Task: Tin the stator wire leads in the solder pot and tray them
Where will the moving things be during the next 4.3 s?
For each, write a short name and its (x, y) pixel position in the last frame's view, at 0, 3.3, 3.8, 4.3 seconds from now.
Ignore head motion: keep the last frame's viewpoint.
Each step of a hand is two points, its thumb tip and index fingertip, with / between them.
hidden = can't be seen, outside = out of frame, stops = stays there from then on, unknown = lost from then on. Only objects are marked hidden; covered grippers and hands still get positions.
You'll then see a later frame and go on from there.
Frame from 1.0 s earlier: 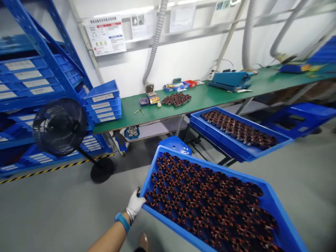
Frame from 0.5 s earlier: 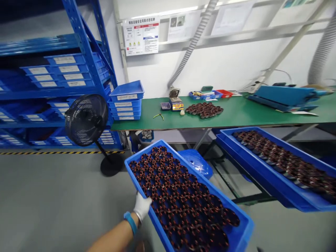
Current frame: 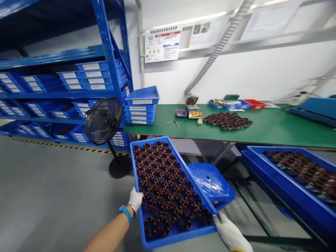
blue tray full of stators: (167, 188) hidden (154, 160) (154, 160)
right hand: (217, 217)/(214, 217) (206, 139)/(200, 138) (214, 144)/(208, 140) (243, 132)/(235, 126)

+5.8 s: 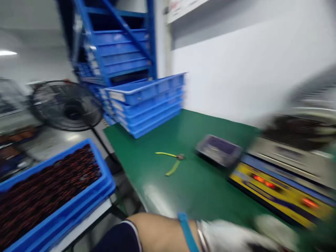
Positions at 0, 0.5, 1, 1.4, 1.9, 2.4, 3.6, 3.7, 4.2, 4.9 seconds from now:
copper-wound stator: hidden hidden (249, 227) outside outside outside outside outside outside (308, 186)

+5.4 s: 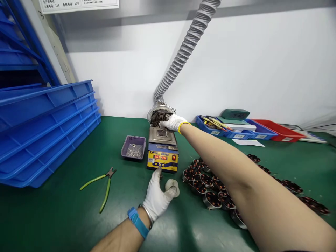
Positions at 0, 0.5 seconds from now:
copper-wound stator: (164, 124) (191, 134)
left hand: (174, 188)/(161, 168) (161, 178)/(151, 164)
right hand: (160, 123)/(165, 122) (193, 131)/(190, 138)

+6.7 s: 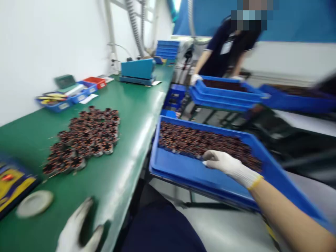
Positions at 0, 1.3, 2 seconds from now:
left hand: (97, 218)/(93, 203) outside/(27, 244) outside/(12, 251)
right hand: (204, 165)/(203, 161) (34, 235)/(35, 239) (15, 247)/(15, 251)

